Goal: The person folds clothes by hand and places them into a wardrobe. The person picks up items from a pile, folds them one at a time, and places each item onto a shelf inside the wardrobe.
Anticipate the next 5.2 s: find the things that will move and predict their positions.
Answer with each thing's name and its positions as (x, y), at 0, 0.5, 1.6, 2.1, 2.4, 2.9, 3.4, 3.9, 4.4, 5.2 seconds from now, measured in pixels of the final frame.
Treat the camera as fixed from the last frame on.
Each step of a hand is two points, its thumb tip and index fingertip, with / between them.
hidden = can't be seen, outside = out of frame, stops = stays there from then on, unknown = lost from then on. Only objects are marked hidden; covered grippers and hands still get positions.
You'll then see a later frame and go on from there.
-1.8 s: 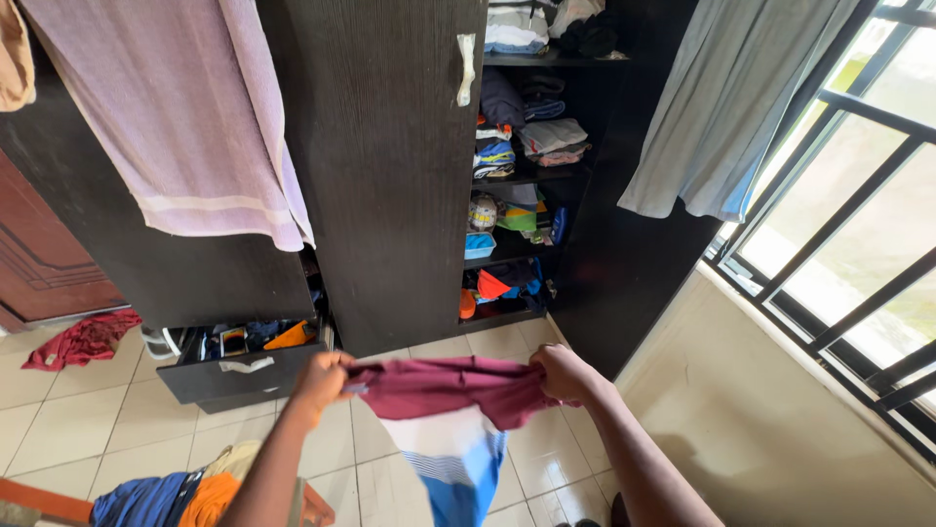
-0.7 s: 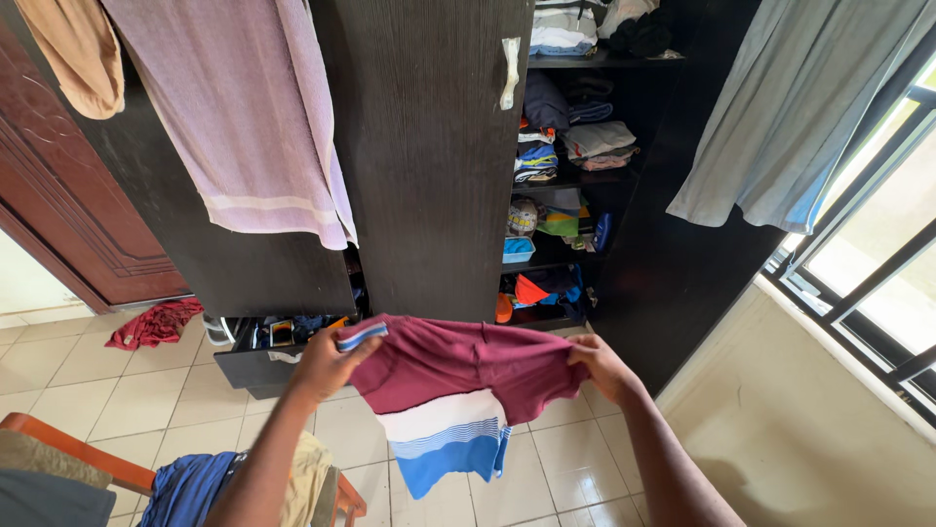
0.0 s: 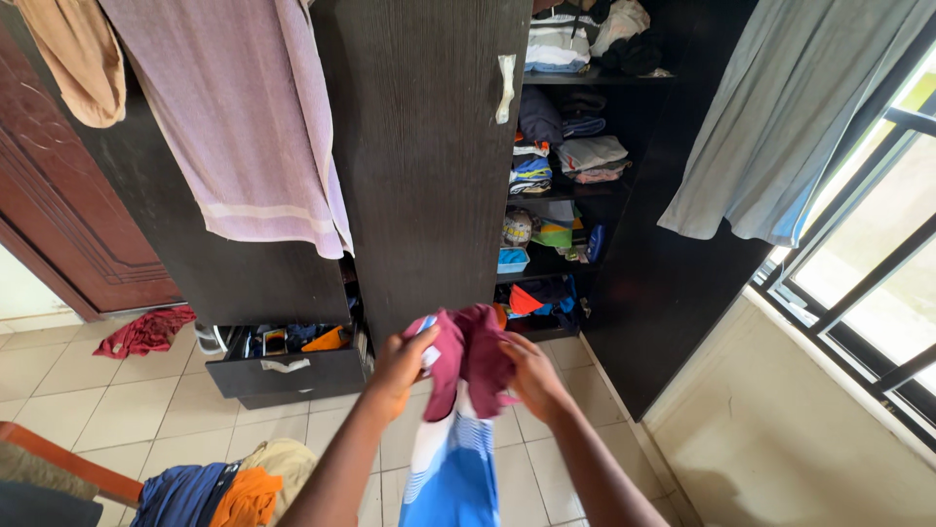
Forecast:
maroon, white and blue T-shirt: (459, 407) (449, 364) (460, 412) (454, 411) (444, 414) (442, 414) (450, 414) (443, 370) (435, 388) (447, 403)
left hand: (433, 331)/(438, 337) (438, 323)/(441, 314) (440, 377)/(451, 378) (441, 378)/(433, 376) (434, 371)/(426, 364) (441, 365)/(416, 368) (401, 339)/(396, 336) (396, 374)/(419, 381) (409, 378)/(415, 381) (425, 375)/(443, 374)
right hand: (515, 339)/(507, 331) (463, 333)/(459, 317) (534, 323)/(493, 331) (482, 389)/(487, 331) (477, 386)/(485, 363) (467, 397)/(478, 365) (463, 374)/(470, 356) (453, 340)/(436, 352) (458, 366)/(471, 367) (459, 374)/(462, 373)

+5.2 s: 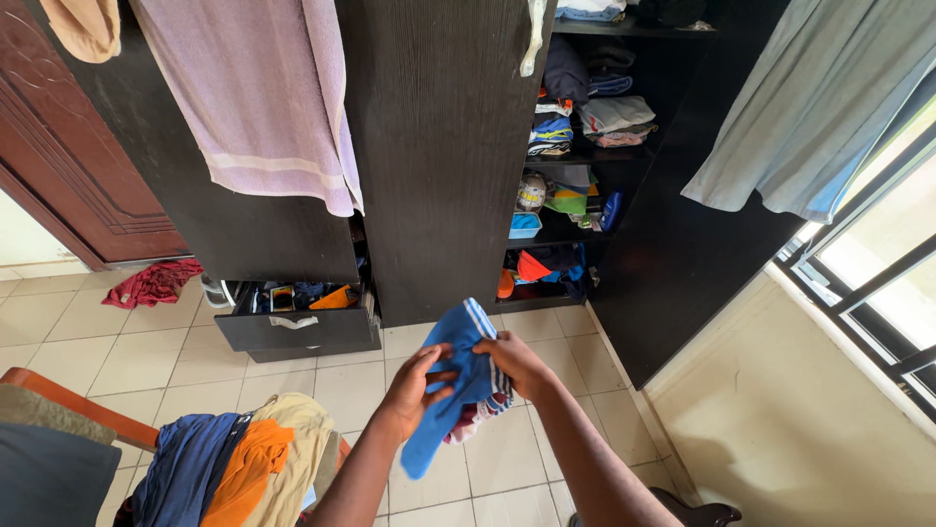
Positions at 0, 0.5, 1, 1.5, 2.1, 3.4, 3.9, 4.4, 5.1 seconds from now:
maroon, white and blue T-shirt: (462, 378) (474, 365) (542, 429) (575, 377) (538, 283) (613, 107) (619, 91) (610, 98) (610, 98)
left hand: (441, 348)/(458, 348) (437, 349)/(447, 358) (508, 406)/(514, 401) (525, 359)/(522, 352) (499, 274)/(490, 275) (520, 201)/(517, 207) (510, 223)/(507, 229) (528, 219)/(526, 225) (563, 212)/(563, 219)
right hand: (475, 349)/(478, 348) (506, 349)/(496, 351) (543, 416)/(535, 339) (566, 385)/(545, 360) (546, 319)/(537, 302) (610, 159)/(609, 159) (617, 134)/(617, 135) (620, 206)/(621, 203) (806, 143)/(806, 140)

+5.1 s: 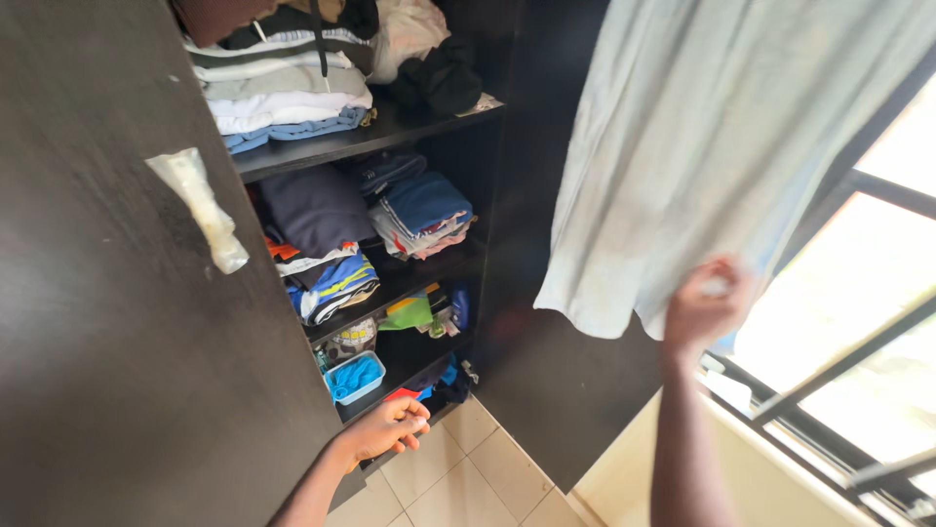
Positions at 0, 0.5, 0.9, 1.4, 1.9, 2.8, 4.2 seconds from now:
dark wooden wardrobe door: (600, 263) (613, 261) (597, 272) (473, 255) (443, 266) stops
left hand: (422, 419)/(426, 419) (349, 510)/(356, 508) (375, 492)/(374, 496) outside outside outside unknown
right hand: (715, 270)/(713, 265) (783, 242)/(822, 219) (734, 270)/(739, 276) (465, 298)/(459, 290) (415, 412)/(411, 411) outside unknown

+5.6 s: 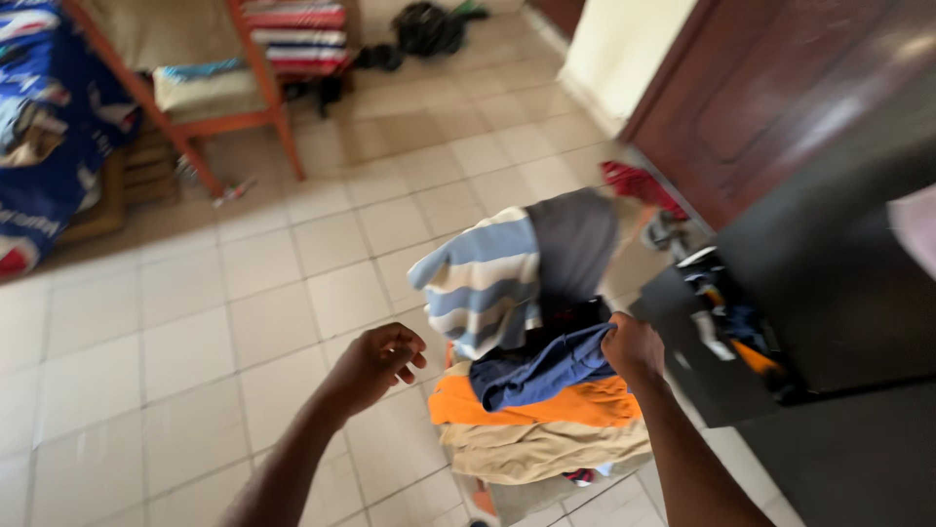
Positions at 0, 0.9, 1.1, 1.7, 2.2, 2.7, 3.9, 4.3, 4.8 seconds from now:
plain blue T-shirt: (548, 366) (822, 517) outside outside outside outside outside outside outside
left hand: (412, 350)/(422, 353) (614, 341)/(612, 345) (696, 376)/(687, 377) outside/(874, 521) outside outside outside outside outside
right hand: (613, 329)/(610, 325) outside outside outside outside outside outside outside outside

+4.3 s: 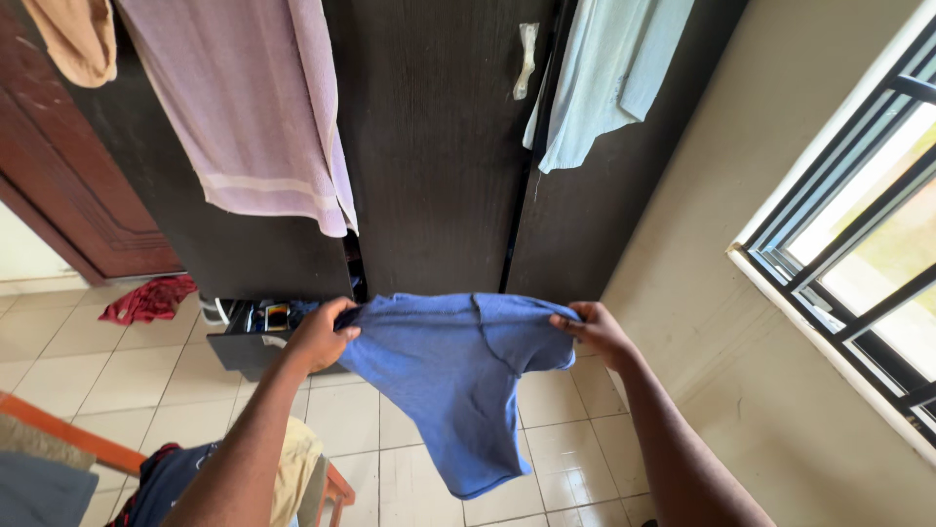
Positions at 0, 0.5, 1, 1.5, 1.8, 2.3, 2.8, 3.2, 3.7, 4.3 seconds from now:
plain blue T-shirt: (456, 373) (472, 357) (473, 365) (442, 381) (430, 345) (434, 371) (436, 399) (441, 384) (441, 374) (449, 388)
left hand: (359, 335)/(355, 311) (374, 312)/(374, 308) (375, 346)/(389, 319) (428, 301)/(432, 289) (433, 275)/(444, 284) (404, 317)/(402, 292) (396, 358)/(399, 341) (385, 321)/(400, 338) (352, 301)/(356, 343) (370, 330)/(375, 333)
right hand: (553, 327)/(557, 328) (589, 292)/(579, 298) (607, 290)/(601, 303) (501, 283)/(485, 287) (433, 340)/(438, 278) (453, 311)/(453, 312) (476, 303)/(457, 308) (494, 297)/(479, 299) (502, 293)/(486, 301) (492, 299)/(473, 310)

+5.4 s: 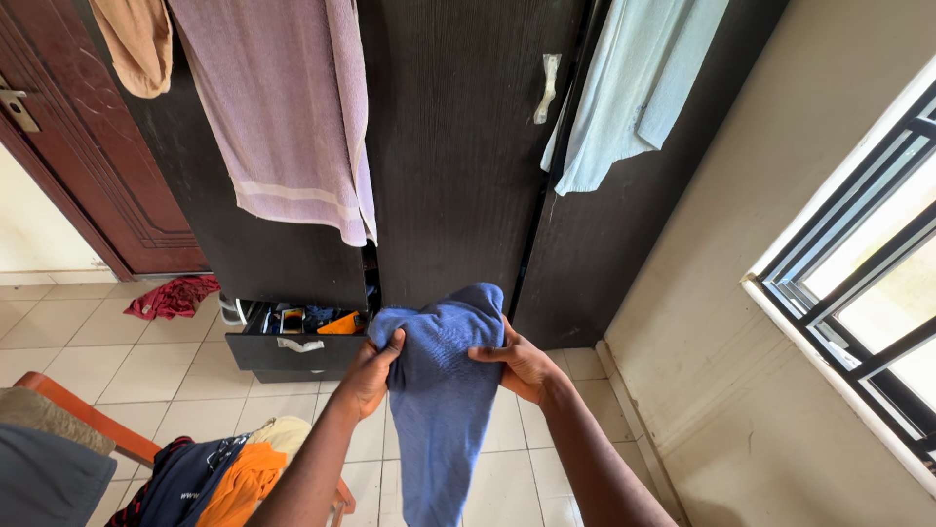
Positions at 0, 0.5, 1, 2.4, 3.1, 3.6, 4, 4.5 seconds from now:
plain blue T-shirt: (442, 388) (431, 386) (438, 409) (416, 400) (441, 355) (450, 329) (449, 314) (496, 355)
left hand: (402, 333)/(414, 327) (407, 340)/(402, 343) (420, 346)/(411, 326) (419, 348)/(425, 345) (433, 303)/(430, 282) (391, 341)/(407, 367) (402, 324)/(433, 305) (417, 315)/(479, 308)
right hand: (471, 355)/(482, 305) (458, 383)/(484, 306) (458, 383)/(474, 324) (424, 378)/(413, 356) (464, 338)/(461, 332) (477, 319)/(475, 305) (481, 314)/(469, 281) (455, 322)/(463, 298)

